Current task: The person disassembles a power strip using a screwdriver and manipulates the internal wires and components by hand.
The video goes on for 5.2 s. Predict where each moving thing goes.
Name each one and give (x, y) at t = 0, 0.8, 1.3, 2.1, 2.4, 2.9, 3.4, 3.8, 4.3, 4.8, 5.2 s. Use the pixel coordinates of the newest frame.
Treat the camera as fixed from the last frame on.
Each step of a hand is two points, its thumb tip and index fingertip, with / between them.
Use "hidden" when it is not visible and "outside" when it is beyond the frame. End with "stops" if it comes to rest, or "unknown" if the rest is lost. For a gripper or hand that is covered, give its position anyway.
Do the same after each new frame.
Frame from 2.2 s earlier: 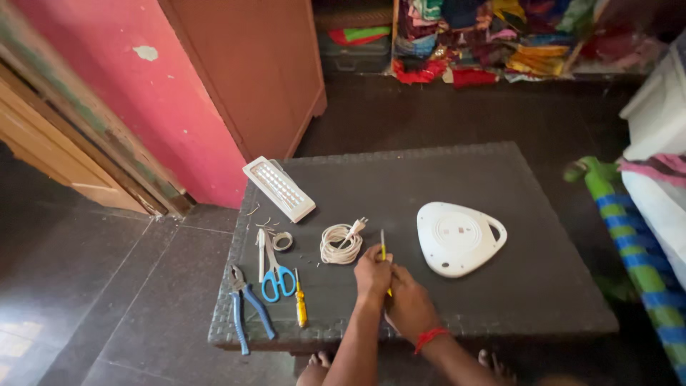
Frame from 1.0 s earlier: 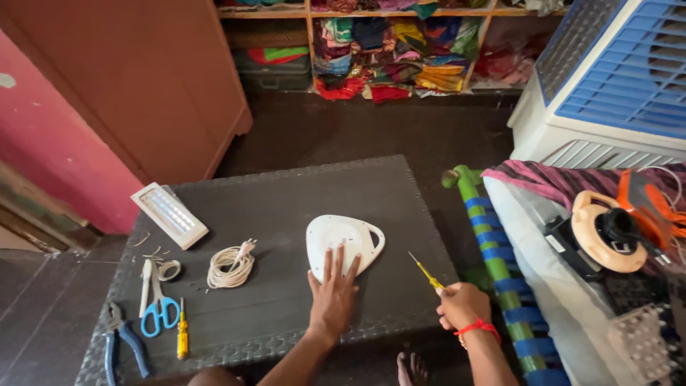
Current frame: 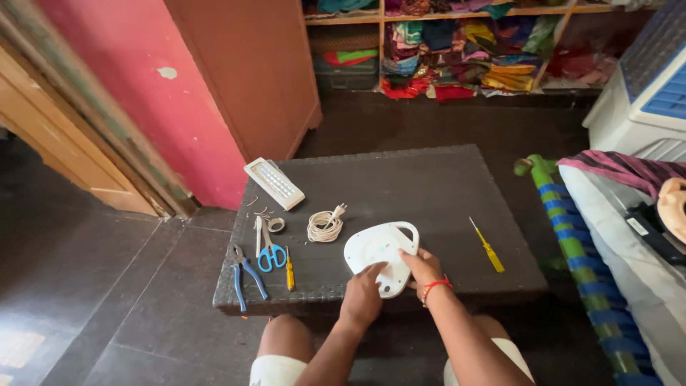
white power strip base with blue socket: (379, 255) (386, 249) (385, 247) (382, 244) (381, 248) (372, 223) (367, 203) (377, 199) stops
white power strip cover with round hole: hidden (388, 245) (387, 244) (382, 242) (390, 221) (452, 213) (439, 207) stops
small metal screws: hidden hidden hidden hidden hidden (393, 260) (393, 260) (393, 260) (393, 260) (368, 270) (382, 270)
left hand: (377, 286)/(385, 263) (360, 274)/(371, 272) (367, 277)/(378, 270) (365, 275)/(378, 267) (365, 270)/(381, 265) (361, 250)/(365, 248) (348, 220)/(353, 219) (363, 215)/(367, 217) (367, 243)/(359, 233) (382, 281)/(356, 250) (399, 283)/(360, 246)
right hand: (400, 251)/(404, 249) (392, 281)/(387, 268) (383, 282)/(384, 281) (378, 276)/(382, 275) (399, 240)/(403, 238) (478, 233)/(467, 230) (450, 234)/(445, 229) (416, 254)/(417, 248) (407, 250)/(412, 232) (387, 273)/(376, 254) (409, 300)/(421, 272)

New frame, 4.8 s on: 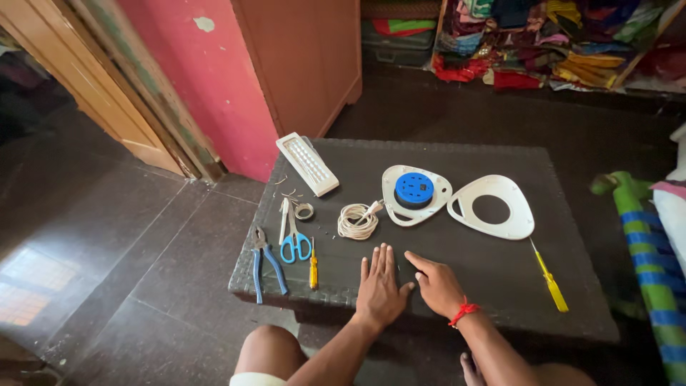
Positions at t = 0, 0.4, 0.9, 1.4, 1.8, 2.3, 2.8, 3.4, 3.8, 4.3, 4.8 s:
white power cord with plug: (358, 221) (358, 221) (358, 221) (358, 221) (358, 221) (357, 212) (471, 259) (474, 261) (474, 259) (478, 273) (478, 273)
small metal screws: (398, 269) (415, 273) hidden hidden hidden hidden (392, 255) (363, 251) (344, 248) (322, 244) (322, 244)
left hand: (412, 284)/(387, 246) (432, 291)/(393, 242) (417, 271)/(396, 240) (411, 262)/(400, 238) (396, 262)/(397, 246) (421, 282)/(426, 255) (440, 293)/(422, 251) (373, 251)/(348, 224) (364, 239)/(332, 214) (432, 296)/(413, 258) (426, 331)/(414, 288)
right hand: (418, 275)/(408, 252) (440, 309)/(457, 280) (422, 305)/(420, 269) (437, 253)/(429, 248) (387, 232)/(381, 222) (360, 230)/(362, 223) (464, 278)/(470, 267) (449, 276)/(465, 266) (461, 276)/(470, 252) (457, 303)/(469, 293) (440, 374)/(479, 324)

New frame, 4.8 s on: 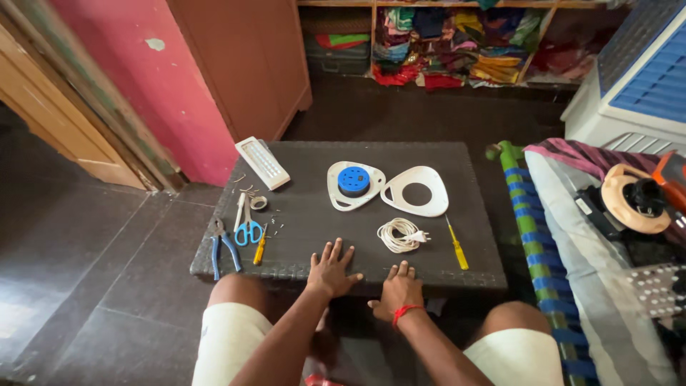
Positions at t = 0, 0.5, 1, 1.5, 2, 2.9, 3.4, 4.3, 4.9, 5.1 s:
long yellow screwdriver: (457, 246) (457, 246) (453, 236) (439, 223) (333, 224) (297, 232) stops
white power cord with plug: (400, 235) (400, 235) (400, 235) (396, 228) (392, 226) (385, 221) (408, 232) (390, 227) (384, 233) (392, 223)
left hand: (361, 278)/(351, 247) (385, 247)/(379, 244) (427, 249)/(414, 231) (414, 242)/(414, 228) (343, 233)/(344, 235) (342, 237)/(334, 216) (396, 223)/(401, 229) (384, 223)/(379, 218) (381, 198)/(376, 190) (396, 216)/(391, 199)
right hand: (370, 305)/(399, 264) (439, 245)/(430, 243) (457, 248)/(463, 251) (435, 228)/(444, 220) (394, 238)/(378, 236) (385, 236)/(393, 224) (420, 253)/(413, 227) (412, 231)/(398, 231) (408, 231)/(392, 228) (408, 227)/(394, 220)

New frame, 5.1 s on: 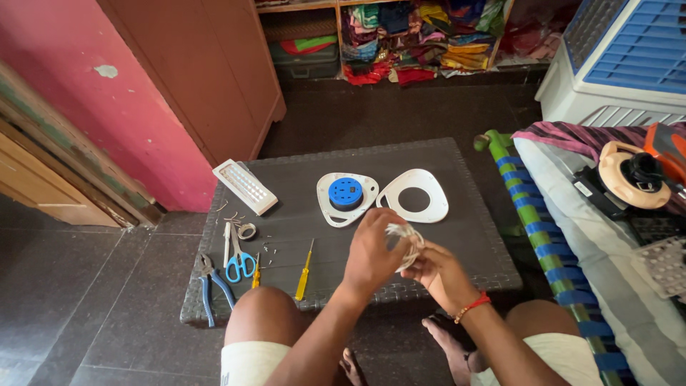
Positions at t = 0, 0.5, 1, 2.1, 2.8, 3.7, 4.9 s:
white power cord with plug: (404, 246) (409, 235) (396, 237) (388, 229) (404, 248) (465, 220) (345, 213)
left hand: (410, 239)/(401, 221) (412, 254)/(400, 234) (395, 231)/(400, 229) (375, 225)/(395, 223) (397, 242)/(398, 240) (372, 225)/(355, 216) (341, 209)/(341, 209)
right hand: (421, 245)/(404, 240) (425, 240)/(409, 237) (417, 247)/(415, 224) (427, 242)/(415, 234) (404, 255)/(401, 244) (482, 223)/(469, 210) (507, 222)/(499, 216)

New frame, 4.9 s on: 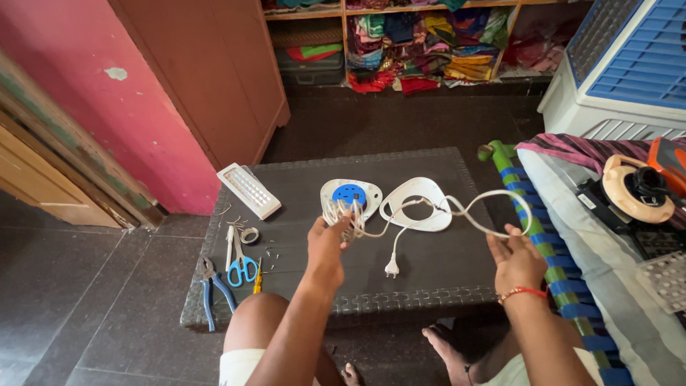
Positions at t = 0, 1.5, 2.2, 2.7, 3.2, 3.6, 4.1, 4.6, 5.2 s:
white power cord with plug: (352, 219) (394, 237) (358, 213) (409, 225) (417, 223) (405, 233) (423, 238) (437, 242) (419, 240)
left hand: (348, 215)/(348, 215) (401, 256)/(390, 234) (367, 212)/(364, 205) (412, 239)/(410, 231) (352, 203)/(353, 205) (391, 227)/(396, 220) (387, 222)/(382, 210) (352, 198)/(354, 201) (403, 239)/(398, 236)
right hand: (514, 232)/(505, 226) (402, 262)/(394, 258) (435, 245)/(455, 221) (404, 254)/(397, 254) (510, 223)/(492, 221) (409, 265)/(416, 231) (432, 227)/(423, 247) (496, 231)/(492, 231) (413, 240)/(407, 236)

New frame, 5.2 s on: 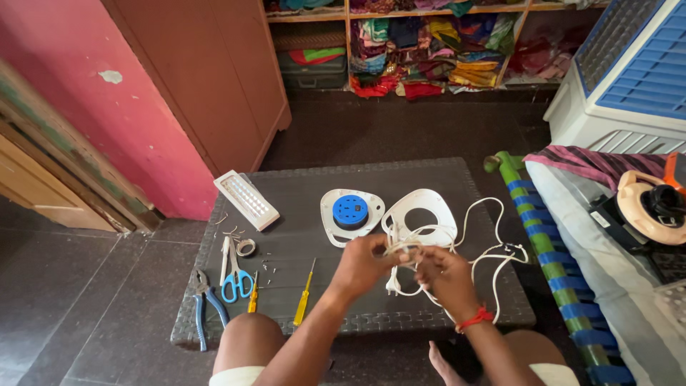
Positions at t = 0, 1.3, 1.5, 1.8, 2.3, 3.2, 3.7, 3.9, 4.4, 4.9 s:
white power cord with plug: (421, 259) (433, 263) (434, 263) (422, 259) (428, 261) (442, 260) (429, 271) (419, 271) (416, 278) (423, 266)
left hand: (405, 259)/(400, 255) (421, 279)/(413, 253) (405, 251)/(407, 255) (392, 239)/(397, 244) (391, 242)/(392, 240) (331, 234)/(329, 218) (375, 300)/(373, 264) (375, 308)/(365, 275) (374, 308)/(350, 291) (349, 267)/(341, 248)
right hand: (415, 259)/(409, 254) (458, 241)/(451, 243) (464, 233)/(449, 232) (413, 269)/(408, 250) (427, 248)/(429, 245) (596, 244)/(595, 246) (444, 265)/(448, 260) (431, 280)/(433, 276) (440, 267)/(442, 263) (426, 239)/(426, 223)

